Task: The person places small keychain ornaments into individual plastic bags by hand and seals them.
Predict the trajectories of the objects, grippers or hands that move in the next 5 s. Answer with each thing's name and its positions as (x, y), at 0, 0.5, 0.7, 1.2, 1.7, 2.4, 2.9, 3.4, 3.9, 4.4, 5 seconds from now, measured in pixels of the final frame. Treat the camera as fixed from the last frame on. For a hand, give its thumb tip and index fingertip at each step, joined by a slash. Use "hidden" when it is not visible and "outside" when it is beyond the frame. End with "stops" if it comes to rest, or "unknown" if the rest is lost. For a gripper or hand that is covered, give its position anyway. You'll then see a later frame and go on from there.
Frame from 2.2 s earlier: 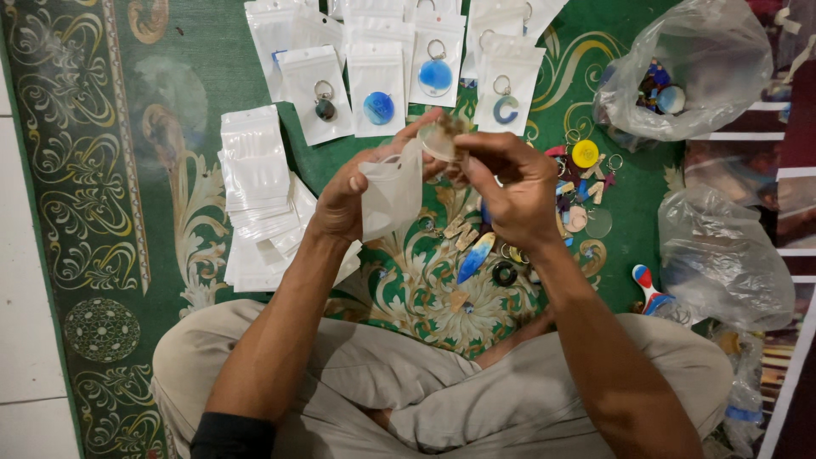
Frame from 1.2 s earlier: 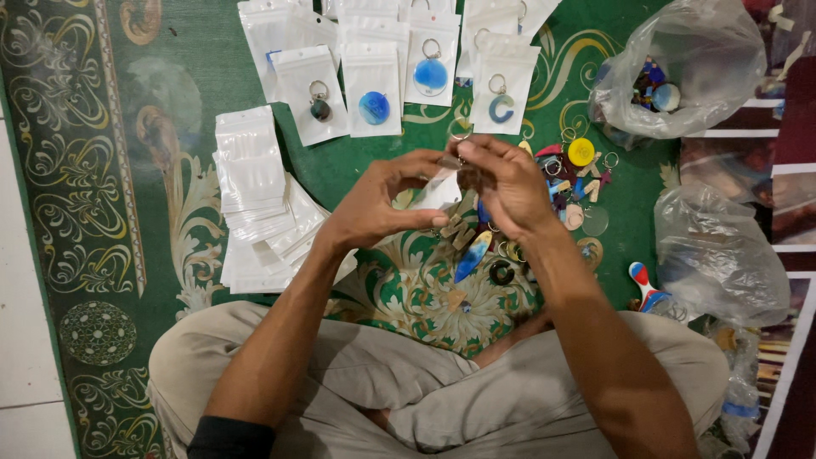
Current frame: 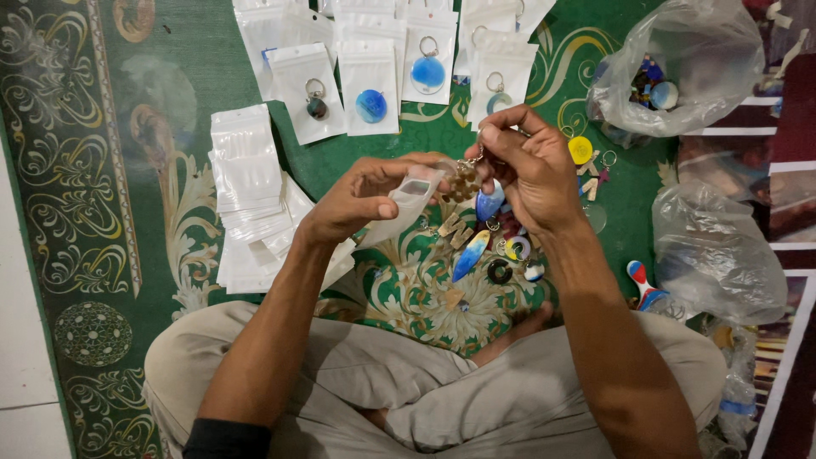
clear resin keychain with brown beads: (456, 182) (449, 157) (465, 130) (423, 161) (413, 177) (427, 151) (413, 156) (405, 162) (403, 164) (416, 209) (433, 207)
small white zip bag: (400, 208) (414, 184) (399, 154) (398, 159) (406, 169) (419, 145) (419, 148) (418, 157) (415, 154) (422, 193) (431, 188)
left hand: (393, 212)/(442, 180) (437, 228)/(443, 157) (436, 195)/(404, 107) (444, 185)/(414, 114) (438, 193)/(431, 128) (415, 144)/(353, 89) (425, 161)/(421, 155) (427, 166)/(419, 162) (429, 168)/(417, 159) (433, 171)/(427, 174) (419, 158)/(413, 173)
right hand: (486, 132)/(487, 127) (452, 165)/(458, 138) (481, 139)/(490, 112) (442, 165)/(446, 153) (437, 183)/(429, 167) (446, 164)/(442, 145) (442, 173)/(434, 142) (459, 169)/(447, 146) (451, 159)/(454, 154) (436, 178)/(435, 171) (440, 164)/(455, 178)

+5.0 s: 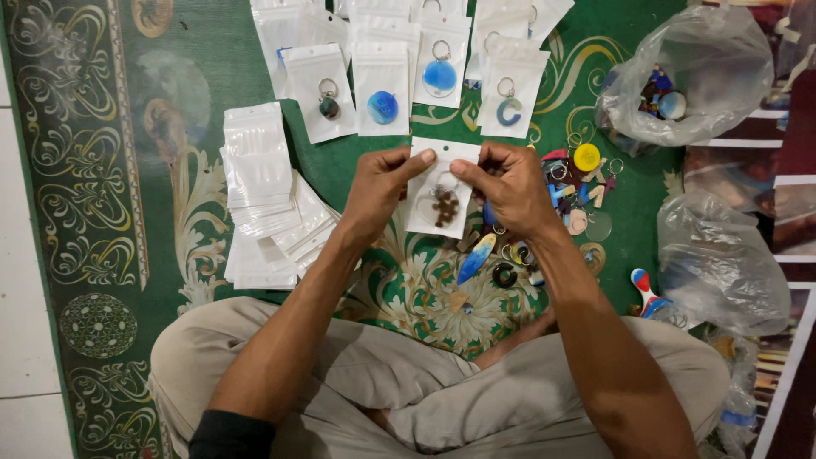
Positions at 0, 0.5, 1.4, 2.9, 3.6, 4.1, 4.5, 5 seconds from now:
clear resin keychain with brown beads: (442, 207) (434, 203) (324, 118) stops
small white zip bag: (441, 187) (433, 187) (319, 105) stops
small white zip bag: hidden hidden hidden (200, 122) (461, 217) (455, 198) (453, 207) (477, 187)
left hand: (430, 157)/(424, 172) (421, 149)/(418, 174) (229, 87)/(265, 100) (203, 136)/(204, 151) (460, 230)/(457, 230) (460, 214)/(460, 180) (450, 221)/(449, 200) (494, 220)/(469, 162)
right hand: (452, 164)/(466, 178) (452, 157)/(459, 172) (341, 98)/(343, 95) (280, 236)/(319, 206) (505, 195)/(501, 158) (506, 194)/(490, 186) (484, 211)/(498, 169) (480, 195)/(487, 201)

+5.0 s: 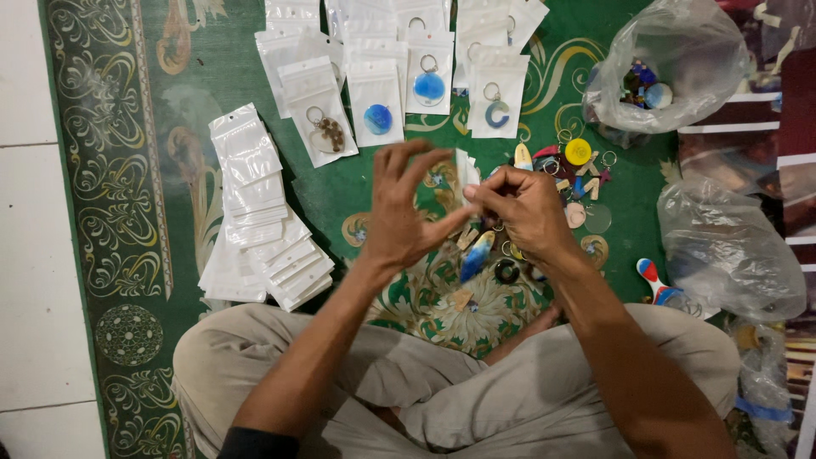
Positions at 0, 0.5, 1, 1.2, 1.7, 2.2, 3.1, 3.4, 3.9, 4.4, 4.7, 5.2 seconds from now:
small white zip bag: (465, 181) (461, 177) (460, 172) (446, 164) (413, 173) (432, 182) (440, 196) (451, 198) (425, 187) (452, 194) (443, 184) (454, 195)
left hand: (480, 208)/(452, 156) (458, 191)/(460, 189) (442, 206)/(436, 208) (436, 195)/(434, 196) (427, 193)/(425, 193) (427, 201)/(421, 177) (455, 222)/(451, 163) (455, 222)/(457, 178) (437, 201)/(431, 159) (454, 215)/(456, 168) (422, 197)/(415, 167) (452, 221)/(455, 171)
right hand: (468, 188)/(476, 194) (457, 205)/(467, 204) (441, 200)/(453, 217) (433, 198)/(440, 207) (436, 198)/(434, 197) (453, 189)/(452, 184) (443, 182)/(450, 175) (426, 208)/(447, 193) (435, 178)/(444, 176) (418, 216)/(432, 245) (468, 172)/(437, 198) (443, 188)/(433, 212)

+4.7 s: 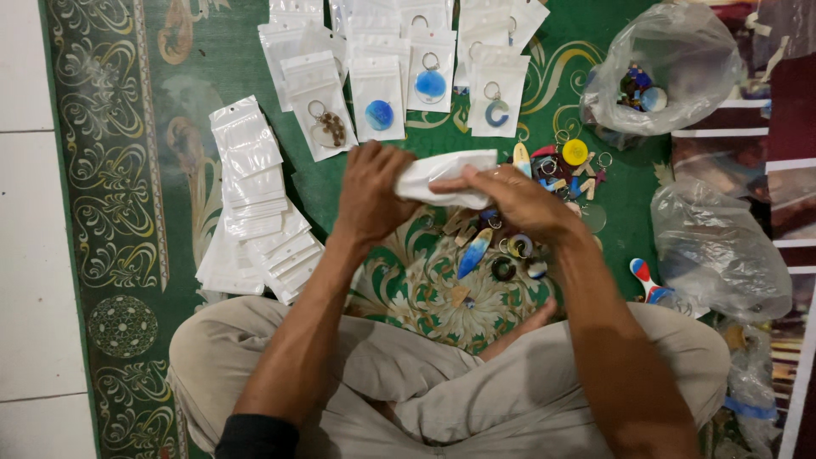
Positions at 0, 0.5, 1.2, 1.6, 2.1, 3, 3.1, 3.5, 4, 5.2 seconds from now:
small white zip bag: (446, 179) (457, 190) (434, 178) (435, 189) (433, 186) (408, 167) (409, 167) (415, 172) (414, 164) (419, 202)
pink-red keychain: (544, 150) (544, 150) (544, 150) (544, 150) (544, 150) (544, 150) (543, 152) (541, 102) (462, 135) (466, 151)
left hand: (424, 192)/(418, 161) (453, 216)/(458, 166) (435, 195)/(432, 157) (442, 212)/(440, 165) (436, 215)/(437, 162) (432, 188)/(407, 134) (432, 188)/(407, 134) (435, 198)/(415, 137) (441, 194)/(427, 126) (412, 258)/(465, 175)
right hand: (473, 166)/(440, 192) (447, 182)/(436, 206) (452, 186)/(437, 187) (428, 210)/(425, 193) (432, 203)/(424, 176) (550, 163)/(543, 143) (548, 159)/(542, 143) (545, 112)/(539, 106) (489, 124)/(482, 131) (485, 157)/(483, 133)

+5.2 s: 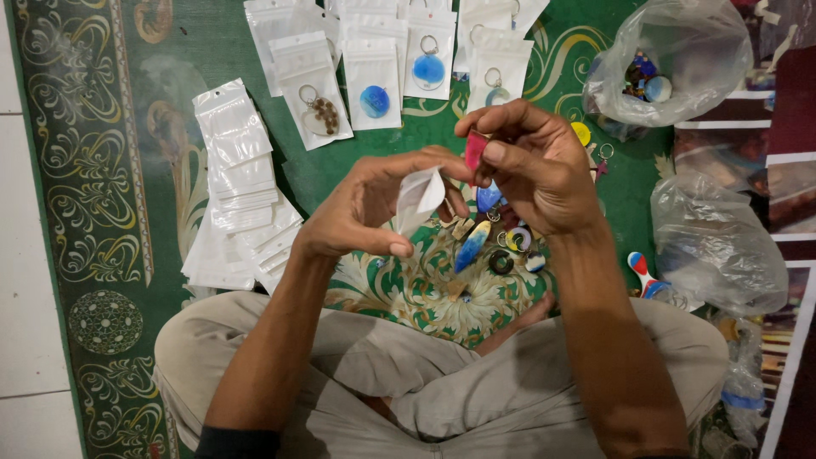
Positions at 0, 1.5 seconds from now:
left hand: (411, 260)/(467, 172) (411, 247)/(457, 159)
right hand: (488, 151)/(486, 125) (490, 164)/(506, 111)

